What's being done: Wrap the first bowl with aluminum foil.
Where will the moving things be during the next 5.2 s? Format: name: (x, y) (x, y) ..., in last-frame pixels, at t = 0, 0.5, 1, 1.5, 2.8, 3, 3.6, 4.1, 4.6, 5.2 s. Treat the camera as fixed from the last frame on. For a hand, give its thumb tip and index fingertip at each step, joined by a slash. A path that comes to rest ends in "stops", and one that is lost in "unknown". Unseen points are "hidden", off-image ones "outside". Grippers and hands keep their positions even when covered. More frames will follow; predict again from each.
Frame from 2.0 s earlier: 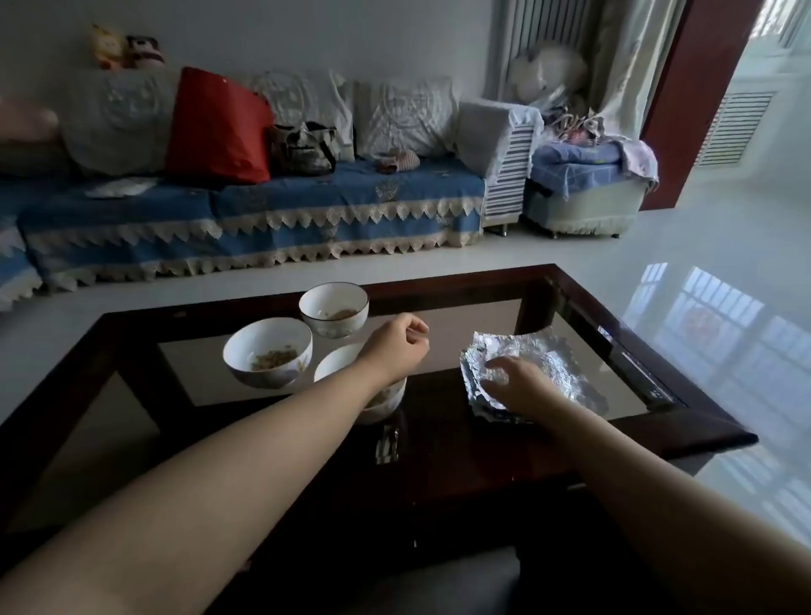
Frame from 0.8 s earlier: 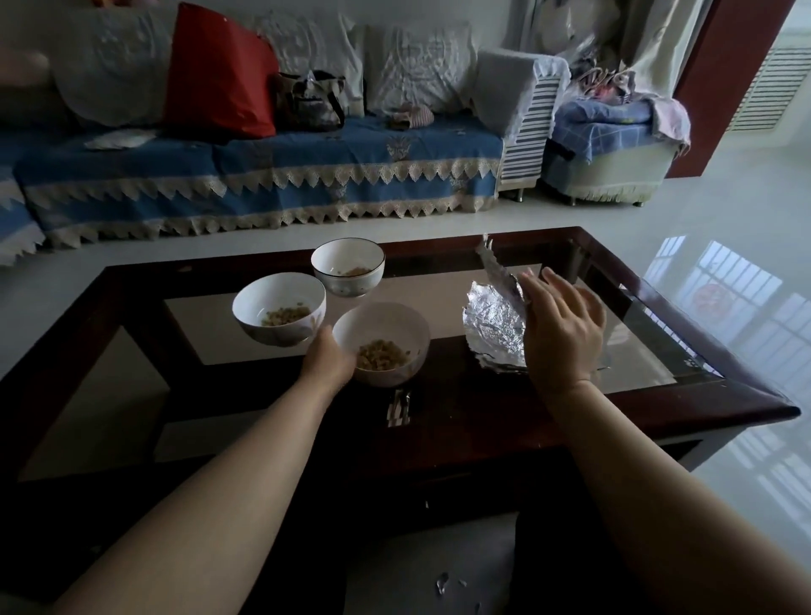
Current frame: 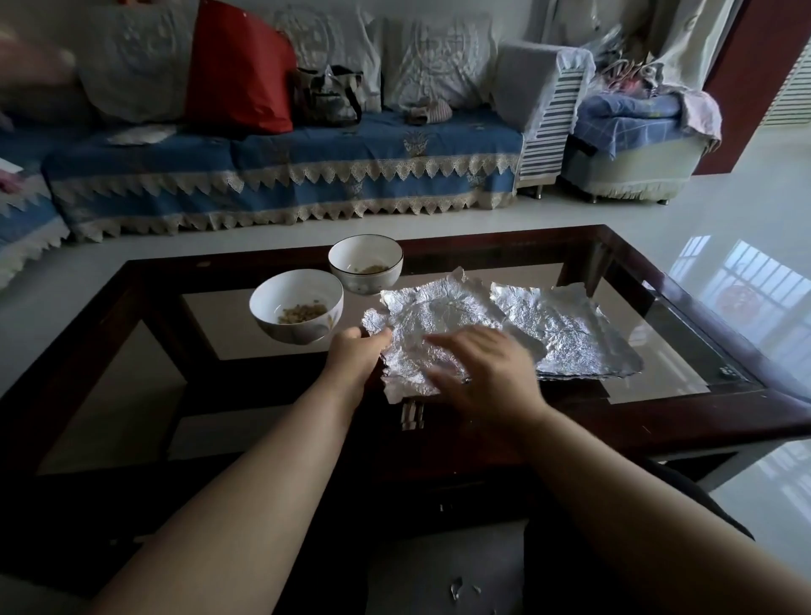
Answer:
white ceramic bowl with food: (424, 370) (439, 385) (439, 385) (439, 385) hidden hidden hidden hidden (437, 362) (440, 360)
crinkled aluminum foil sheet: (444, 332) (446, 337) (452, 336) (447, 335) (439, 341) (437, 343) (442, 355) stops
left hand: (393, 328)/(377, 345) (388, 312)/(372, 319) (467, 324)/(467, 296) (454, 329)/(461, 303) (435, 330)/(430, 297) (432, 332)/(428, 297) (434, 334)/(429, 301) (434, 335)/(429, 304) (439, 370)/(418, 308) (445, 408)/(408, 308)
right hand: (421, 361)/(426, 335) (496, 334)/(501, 346) (493, 354)/(504, 337) (519, 268)/(517, 250) (441, 332)/(439, 300) (440, 336)/(440, 302) (447, 312)/(444, 304) (442, 320)/(447, 302) (435, 359)/(468, 300) (446, 396)/(471, 310)

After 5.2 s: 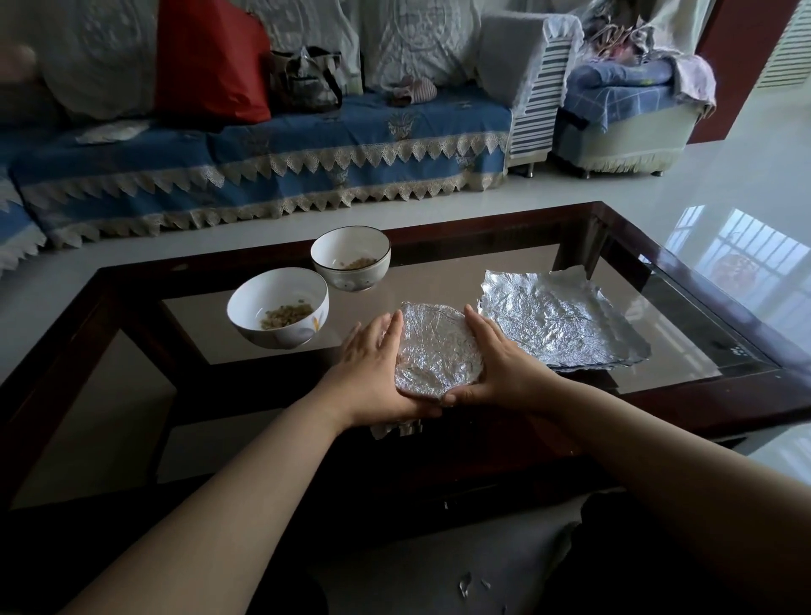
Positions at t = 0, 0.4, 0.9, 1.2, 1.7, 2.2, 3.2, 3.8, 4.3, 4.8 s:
crinkled aluminum foil sheet: (435, 351) (437, 358) (430, 366) stops
left hand: (443, 412)/(397, 305) (455, 362)/(431, 296) (462, 367)/(458, 320) (461, 367)/(453, 320) (459, 369)/(453, 320) (457, 372)/(451, 319) (458, 368)/(442, 318) stops
right hand: (442, 400)/(466, 303) (448, 398)/(457, 314) (461, 318)/(457, 331) (459, 322)/(457, 328) (461, 322)/(465, 346) (460, 321)/(459, 346) (457, 315)/(456, 327) (462, 343)/(461, 347) (464, 339)/(473, 362) (462, 342)/(463, 361)

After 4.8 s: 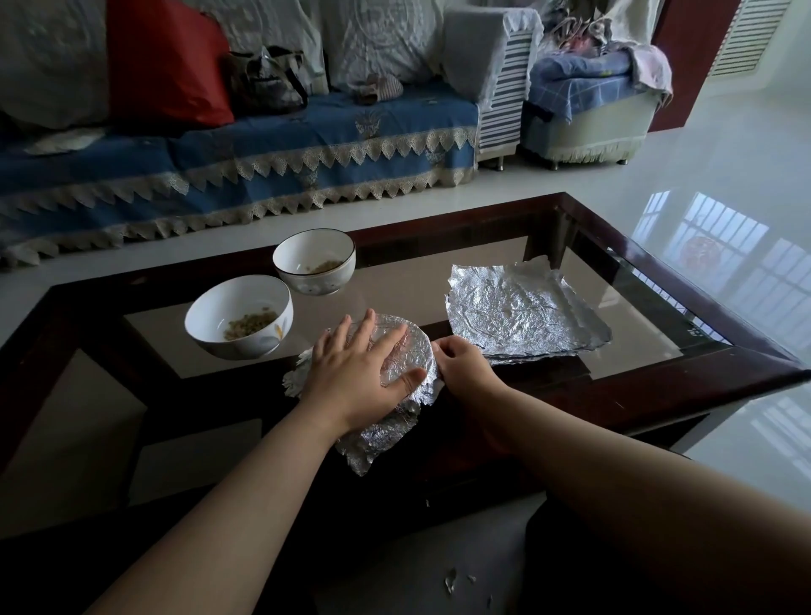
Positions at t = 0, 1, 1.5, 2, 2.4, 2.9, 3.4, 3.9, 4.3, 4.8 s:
white ceramic bowl with food: (392, 364) (372, 371) (375, 371) (388, 366) stops
crinkled aluminum foil sheet: (392, 368) (373, 374) (377, 373) (389, 368) stops
left hand: (422, 370)/(401, 318) (381, 424)/(334, 323) (383, 418)/(333, 321) (405, 404)/(339, 319) (405, 404)/(340, 321) (404, 404)/(342, 320) (417, 399)/(340, 321) (411, 403)/(328, 327) stops
right hand: (428, 341)/(430, 360) (407, 360)/(402, 358) (424, 337)/(421, 342) (434, 336)/(430, 357) (433, 339)/(429, 355) (424, 344)/(428, 352) (440, 336)/(437, 347) (434, 344)/(420, 358) (433, 344)/(423, 354) (428, 349)/(423, 352)

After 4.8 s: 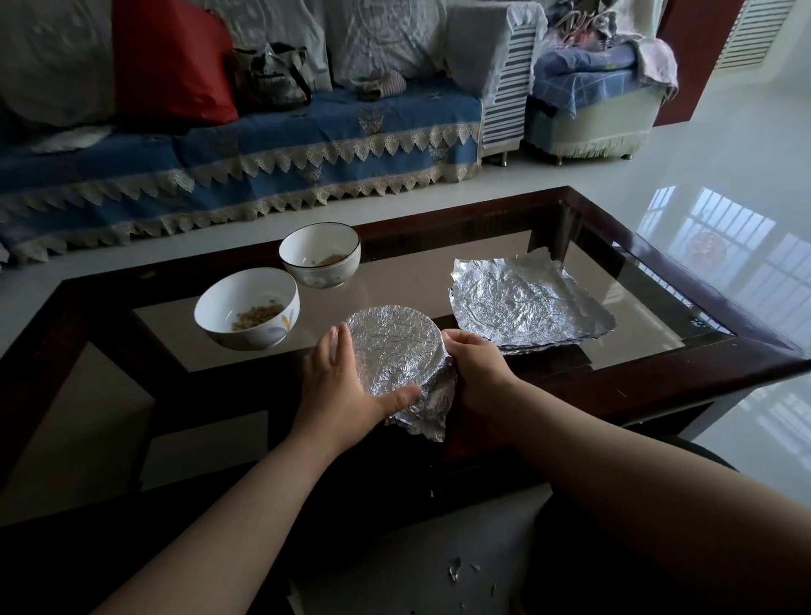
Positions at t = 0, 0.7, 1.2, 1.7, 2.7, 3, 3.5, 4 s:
left hand: (418, 391)/(339, 316) (415, 368)/(328, 318) (413, 389)/(350, 306) (413, 386)/(351, 309) (432, 382)/(353, 316) (418, 382)/(377, 311) (411, 383)/(386, 314) (414, 384)/(377, 310)
right hand: (433, 339)/(428, 342) (431, 326)/(436, 333) (438, 331)/(433, 339) (442, 333)/(442, 347) (452, 314)/(446, 343) (442, 326)/(445, 332) (443, 331)/(447, 324) (451, 335)/(450, 345)

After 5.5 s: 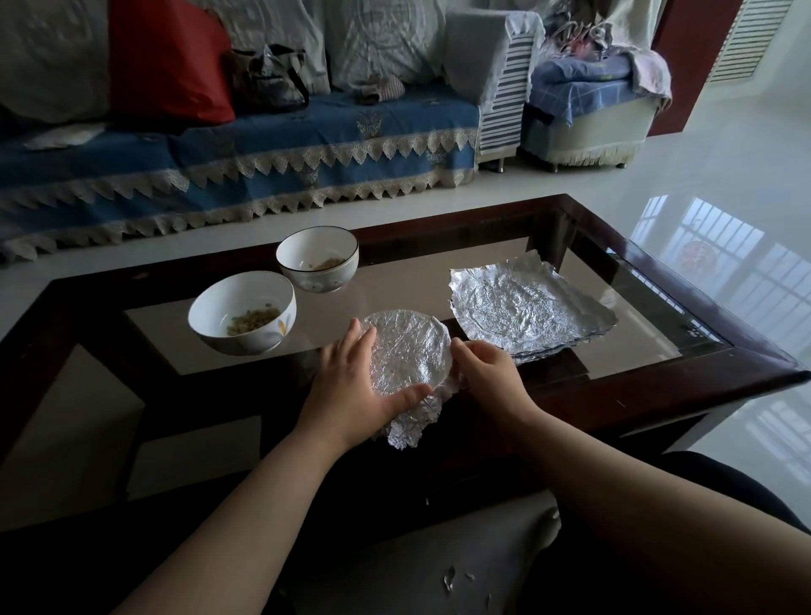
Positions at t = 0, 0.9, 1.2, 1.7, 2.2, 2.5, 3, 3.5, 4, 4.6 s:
left hand: (427, 387)/(370, 321) (430, 385)/(368, 324) (431, 386)/(371, 324) (432, 385)/(372, 327) (431, 382)/(372, 330) (432, 381)/(374, 334) (434, 380)/(372, 337) (434, 379)/(371, 334) (433, 379)/(372, 335) (427, 371)/(372, 325)
right hand: (454, 336)/(448, 364) (448, 356)/(435, 356) (451, 353)/(443, 360) (452, 346)/(448, 356) (453, 347)/(452, 350) (447, 346)/(445, 354) (452, 354)/(433, 363) (444, 353)/(429, 355) (446, 326)/(435, 328) (443, 318)/(443, 315)

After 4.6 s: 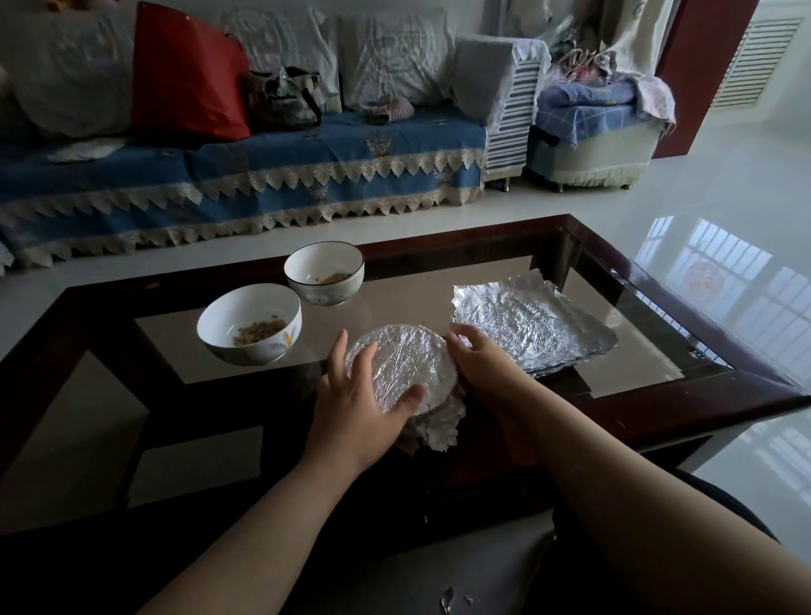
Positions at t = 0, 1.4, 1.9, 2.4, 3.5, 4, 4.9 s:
left hand: (427, 386)/(374, 339) (428, 411)/(374, 333) (432, 409)/(372, 335) (433, 402)/(370, 338) (423, 412)/(357, 339) stops
right hand: (444, 334)/(445, 331) (455, 361)/(451, 374) (450, 358)/(446, 371) (469, 354)/(444, 365) (451, 363)/(447, 370) (457, 361)/(442, 379) (449, 357)/(446, 378)

